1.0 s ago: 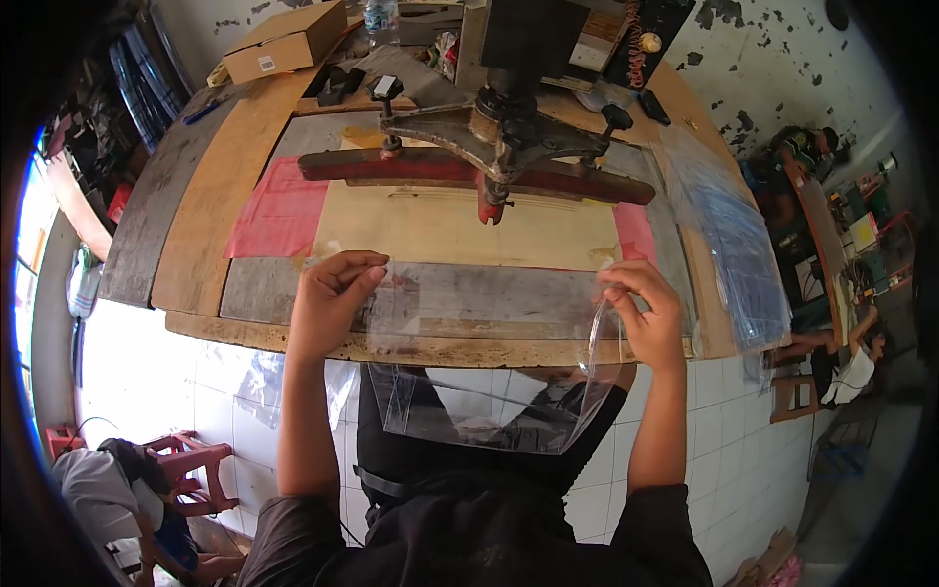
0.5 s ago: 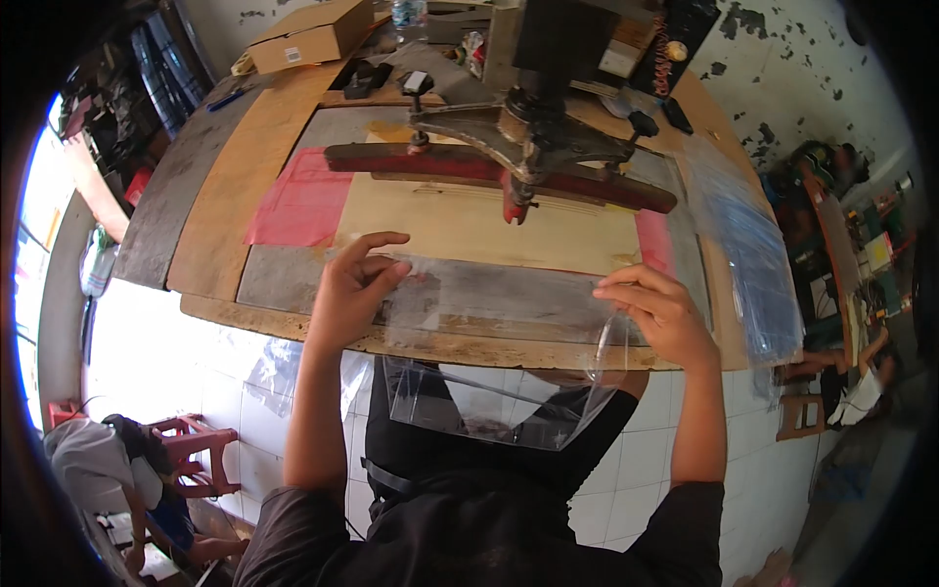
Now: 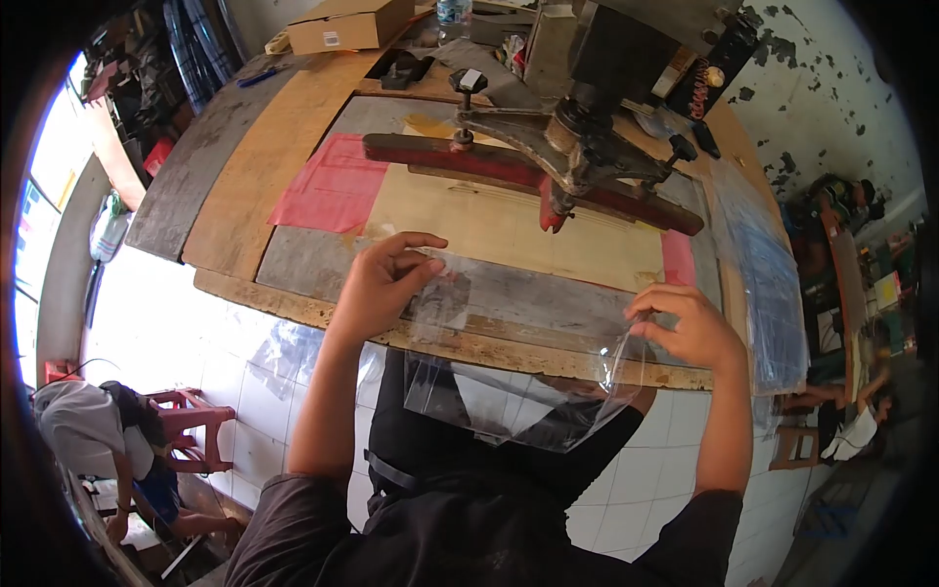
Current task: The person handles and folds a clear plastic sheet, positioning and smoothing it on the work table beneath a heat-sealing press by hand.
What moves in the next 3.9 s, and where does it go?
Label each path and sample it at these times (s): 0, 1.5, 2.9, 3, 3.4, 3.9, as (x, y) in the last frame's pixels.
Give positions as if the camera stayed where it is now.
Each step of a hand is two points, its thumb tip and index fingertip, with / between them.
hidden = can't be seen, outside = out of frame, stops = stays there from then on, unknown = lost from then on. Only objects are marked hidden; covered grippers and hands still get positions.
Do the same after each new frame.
clear plastic sheet: (521, 355) (541, 364) (533, 366) (534, 366) (538, 344) (540, 356)
left hand: (436, 265)/(438, 247) (431, 261)/(435, 239) (426, 329)/(426, 334) (427, 328)/(427, 334) (428, 335)/(421, 340) (439, 246)/(433, 249)
right hand: (640, 326)/(638, 318) (664, 286)/(660, 273) (642, 362)/(640, 358) (638, 362)/(641, 357) (644, 368)/(648, 365) (653, 285)/(655, 288)

